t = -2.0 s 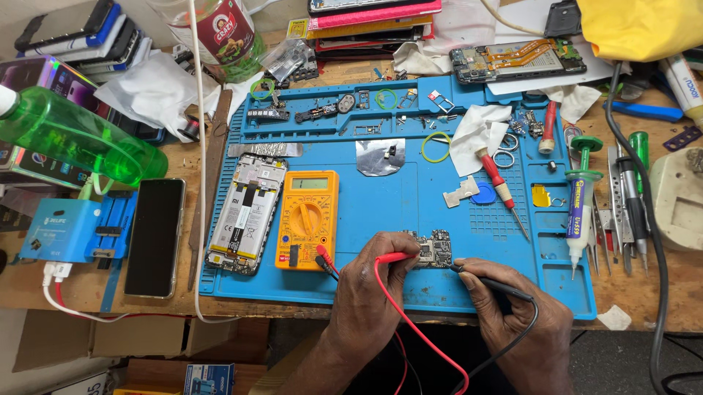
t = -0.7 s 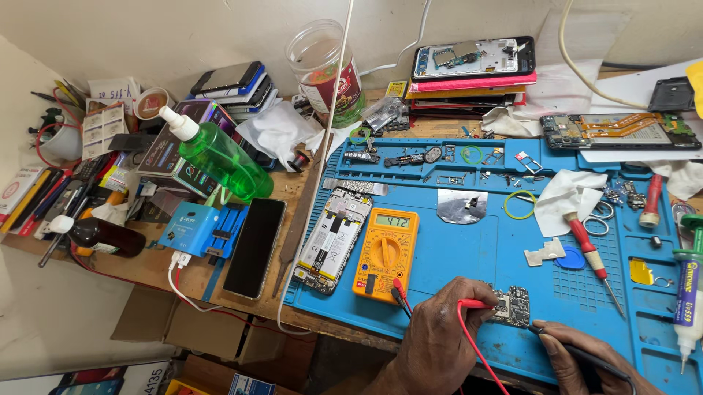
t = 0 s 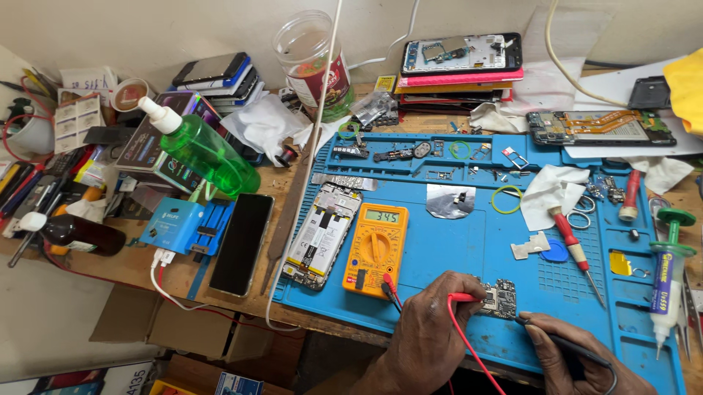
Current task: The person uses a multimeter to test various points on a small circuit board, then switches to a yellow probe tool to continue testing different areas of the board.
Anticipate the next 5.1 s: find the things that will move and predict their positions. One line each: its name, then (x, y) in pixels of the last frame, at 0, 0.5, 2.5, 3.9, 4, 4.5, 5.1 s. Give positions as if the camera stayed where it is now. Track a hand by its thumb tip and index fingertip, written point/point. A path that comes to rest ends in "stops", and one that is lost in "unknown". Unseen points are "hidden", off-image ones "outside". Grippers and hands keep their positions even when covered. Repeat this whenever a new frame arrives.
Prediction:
red multimeter probe: (464, 297) outside hidden hidden hidden hidden hidden
yellow soldering iron: hidden hidden outside (583, 311) (588, 287) (612, 339) (572, 378)
small spool of thin wire: (288, 155) (288, 155) hidden hidden hidden hidden (455, 319)
left hand: (477, 307)/(477, 294) outside (426, 328)/(436, 322) (203, 172)/(192, 161) (182, 49)/(179, 40) (298, 164)/(303, 159) (453, 352)/(460, 320)
right hand: (543, 328)/(546, 319) outside outside (547, 297)/(543, 274) (563, 300)/(559, 277) (581, 332)/(590, 312) (520, 365)/(536, 310)

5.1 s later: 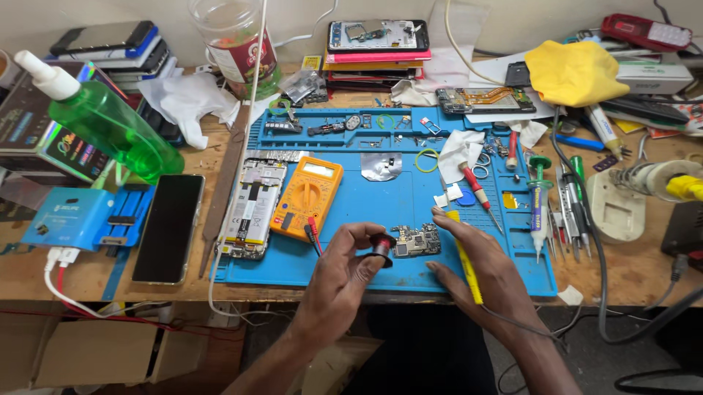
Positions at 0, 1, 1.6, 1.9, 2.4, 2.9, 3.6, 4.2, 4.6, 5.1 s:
yellow soldering iron: (466, 261) (485, 279) (487, 309) (487, 303) (487, 306) (499, 324) (481, 337) (496, 336) (488, 337) (484, 338)
left hand: (383, 261)/(385, 238) (362, 246)/(379, 233) (398, 292)/(395, 287) (402, 289)/(397, 284) (408, 291)/(403, 287) (397, 289)/(390, 285) (385, 302)/(406, 275) (383, 301)/(397, 275) stops
right hand: (432, 268)/(438, 220) (432, 272)/(460, 233) (433, 307)/(457, 267) (428, 310)/(458, 265) (438, 302)/(459, 265) (472, 304)/(472, 281) (448, 330)/(449, 291) (456, 309)/(463, 295) (448, 311)/(455, 295) (446, 313)/(451, 297)

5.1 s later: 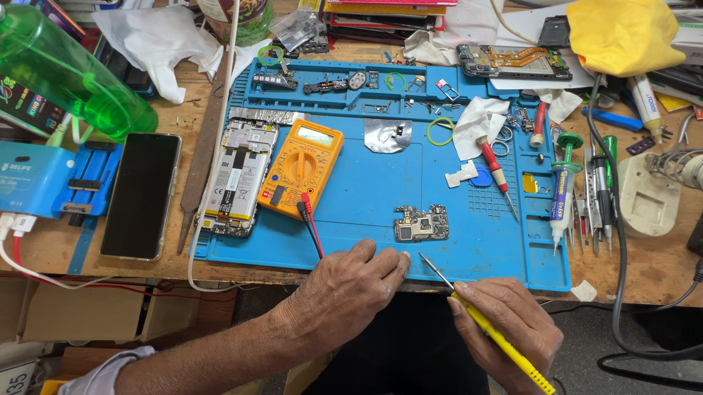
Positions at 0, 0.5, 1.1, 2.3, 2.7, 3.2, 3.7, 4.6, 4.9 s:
yellow soldering iron: (495, 335) (498, 335) (501, 336) (495, 338) (524, 320) (478, 283) (496, 289) (473, 282) (474, 278)
left hand: (385, 284)/(400, 256) (385, 285)/(401, 257) (385, 285)/(400, 257) (385, 285)/(400, 257) (380, 276)/(405, 253) (396, 270)/(425, 251) (415, 262)/(421, 243) (410, 244)/(412, 235) (408, 245)/(413, 234)
right hand: (452, 302)/(460, 286) (456, 300)/(464, 286) (458, 301)/(467, 287) (452, 304)/(460, 289) (481, 287)/(490, 274) (435, 263)/(443, 245) (447, 267)/(459, 252) (423, 260)/(436, 238) (424, 265)/(442, 239)

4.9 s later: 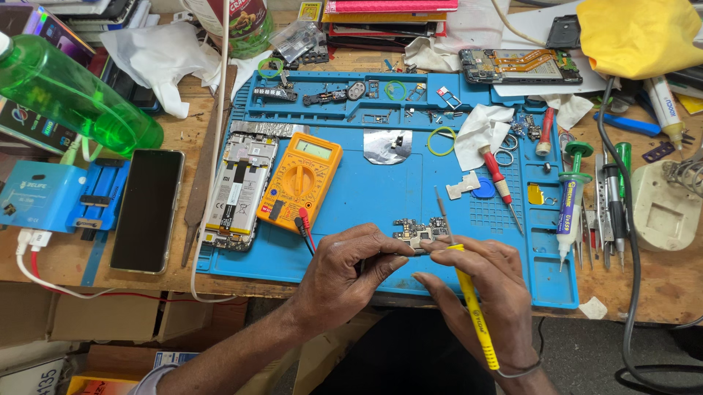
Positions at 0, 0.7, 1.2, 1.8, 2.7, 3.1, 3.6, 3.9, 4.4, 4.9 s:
yellow soldering iron: (471, 298) (485, 309) (470, 304) (464, 299) (493, 314) (489, 313) (463, 307) (467, 314) (489, 315) (531, 320)
left hand: (403, 263)/(409, 251) (406, 271)/(408, 259) (398, 269)/(402, 260) (392, 268)/(397, 259) (400, 269)/(398, 266) (398, 268)/(401, 265) (399, 268)/(400, 263) (397, 289)/(402, 263) (400, 270)/(398, 266) (406, 260)/(403, 257)
right hand: (420, 283)/(437, 258) (430, 276)/(448, 260) (417, 274)/(431, 259) (415, 271)/(431, 252) (433, 278)/(452, 264) (432, 277)/(450, 264) (411, 286)/(434, 259) (416, 281)/(437, 263) (430, 282)/(456, 262) (490, 280)/(497, 254)

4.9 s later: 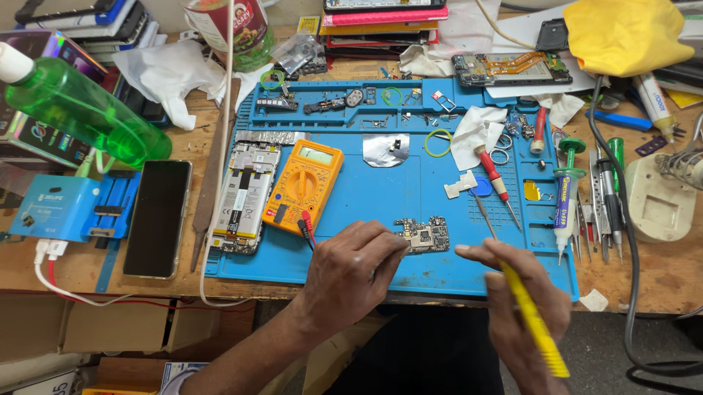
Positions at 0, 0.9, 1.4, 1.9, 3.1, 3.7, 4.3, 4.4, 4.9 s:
yellow soldering iron: (526, 305) (526, 294) (525, 294) (518, 297) (532, 305) (532, 320) (530, 321) (532, 321) (539, 318)
left hand: (405, 252)/(402, 249) (414, 244)/(414, 236) (413, 245)/(415, 234) (411, 247)/(415, 236) (414, 259)/(424, 247) (414, 270)/(420, 262) (413, 271)/(419, 264) (413, 271)/(419, 264) (411, 263)/(418, 253)
right hand: (486, 268)/(492, 242) (484, 263)/(495, 247) (485, 262)/(494, 247) (474, 268)/(482, 253) (492, 275)/(494, 263) (484, 293)/(486, 277) (483, 293)/(485, 279) (485, 290)/(487, 278) (491, 287)/(495, 276)

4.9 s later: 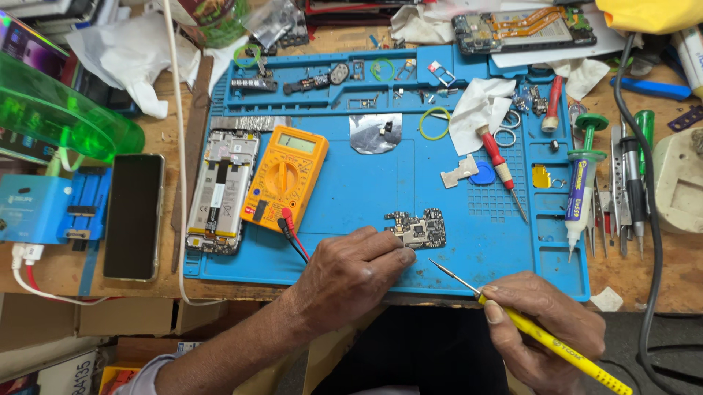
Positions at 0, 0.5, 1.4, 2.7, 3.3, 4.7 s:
yellow soldering iron: (542, 336) (528, 320) (509, 312) (510, 310) (509, 311) (518, 309)
left hand: (400, 269)/(407, 259) (402, 249)/(402, 241) stops
right hand: (489, 297)/(493, 286) (480, 282)/(489, 263) (462, 280)/(471, 263) (463, 278)/(471, 259) (462, 278)/(469, 262) (473, 277)/(480, 258)

